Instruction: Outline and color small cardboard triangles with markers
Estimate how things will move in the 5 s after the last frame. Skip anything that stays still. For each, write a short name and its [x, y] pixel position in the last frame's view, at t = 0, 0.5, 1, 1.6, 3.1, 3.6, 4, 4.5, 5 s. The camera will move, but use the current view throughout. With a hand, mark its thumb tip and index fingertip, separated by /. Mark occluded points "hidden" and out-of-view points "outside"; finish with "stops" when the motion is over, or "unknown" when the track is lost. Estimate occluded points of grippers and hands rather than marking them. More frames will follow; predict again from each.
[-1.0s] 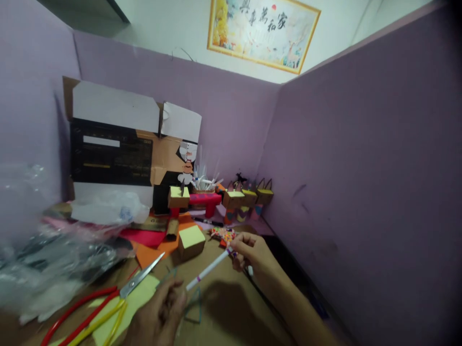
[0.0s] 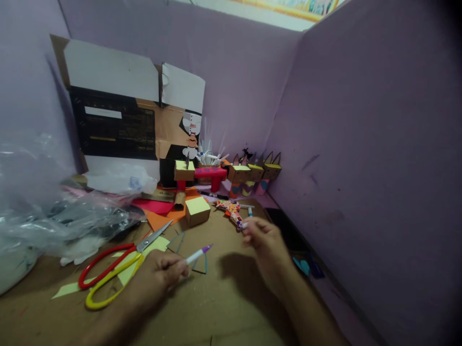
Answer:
blue-edged cardboard triangle: [201, 264] [201, 264] [201, 264] [204, 259] [208, 256] stops
white marker with purple tip: [191, 259] [189, 266] [234, 256] [220, 258] [246, 265] [247, 265] [243, 268] stops
small white marker cap: [245, 226] [200, 224] stops
left hand: [192, 258]/[185, 280] [198, 255]/[198, 273] [193, 266]/[193, 251] [200, 268]/[202, 266] [214, 263]/[210, 282] [216, 260]/[209, 282] [214, 262]/[208, 282] [213, 265]/[209, 284] [212, 266]/[209, 285]
right hand: [242, 226]/[236, 230] [220, 257]/[210, 244] [224, 253]/[225, 250] [214, 265]/[215, 249] [228, 258]/[224, 260] [230, 257]/[225, 255] [226, 261]/[220, 263] [226, 261]/[220, 266] [225, 261]/[219, 267]

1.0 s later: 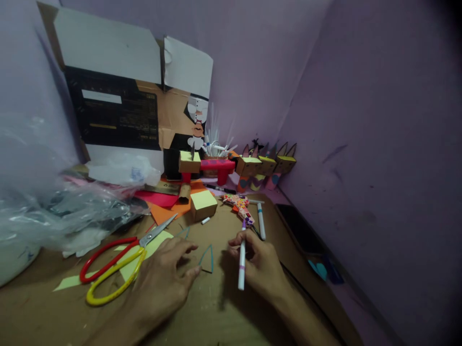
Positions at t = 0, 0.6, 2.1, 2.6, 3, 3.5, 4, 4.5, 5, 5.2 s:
blue-edged cardboard triangle: [207, 260] [210, 257] [214, 255] stops
white marker with purple tip: [243, 256] [227, 257] [257, 268] [258, 268] [254, 271] [253, 271] [253, 271] [253, 270] [258, 265] [258, 263]
left hand: [198, 265]/[198, 249] [205, 267]/[207, 264] [221, 263]/[216, 284] [224, 260]/[215, 284] [221, 263]/[214, 283] [220, 266]/[216, 285] [219, 266]/[216, 286] [222, 265]/[216, 287] stops
right hand: [232, 252]/[233, 250] [220, 264]/[221, 247] [237, 259]/[232, 260] [239, 258]/[233, 255] [235, 262]/[228, 264] [234, 262]/[228, 267] [233, 262]/[227, 269] [235, 261]/[228, 267] [239, 255]/[232, 259] [240, 253]/[234, 257]

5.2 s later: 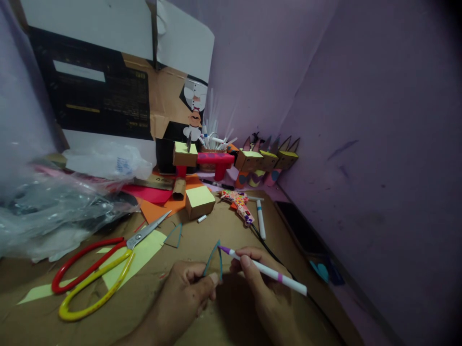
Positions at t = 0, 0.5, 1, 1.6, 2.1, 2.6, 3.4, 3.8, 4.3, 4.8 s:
right hand: [242, 258]/[234, 262] [243, 258]/[235, 264] [241, 258]/[232, 261] [237, 264]/[230, 271] [235, 267]/[227, 276] [235, 261]/[229, 270] [237, 259]/[230, 266] [236, 263]/[227, 270] [242, 255]/[233, 261] [242, 257]/[234, 263]

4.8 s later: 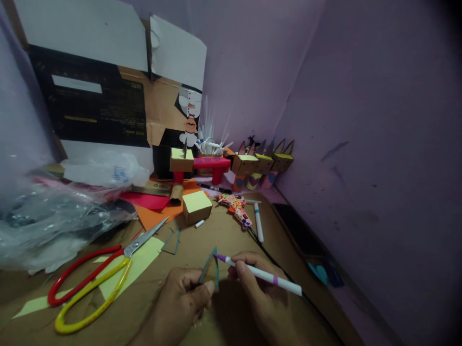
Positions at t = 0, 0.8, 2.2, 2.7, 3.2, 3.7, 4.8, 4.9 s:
blue-edged cardboard triangle: [211, 269] [211, 270] [209, 266] [204, 264] [202, 262] [202, 266] [206, 270] [206, 270]
white marker with purple tip: [258, 273] [261, 274] [260, 282] [252, 265] [252, 264] [250, 271] [254, 265] [254, 264]
left hand: [219, 281]/[208, 307] [218, 284]/[209, 308] [216, 282]/[207, 304] [209, 274]/[205, 295] [211, 271]/[202, 295] [213, 277]/[202, 298] [214, 282]/[204, 305] [215, 283]/[204, 306]
right hand: [237, 262]/[230, 268] [240, 262]/[235, 273] [236, 274]/[234, 276] [246, 260]/[238, 261] [239, 261]/[235, 259] [235, 266]/[231, 269] [238, 260]/[236, 261] [238, 258]/[235, 258]

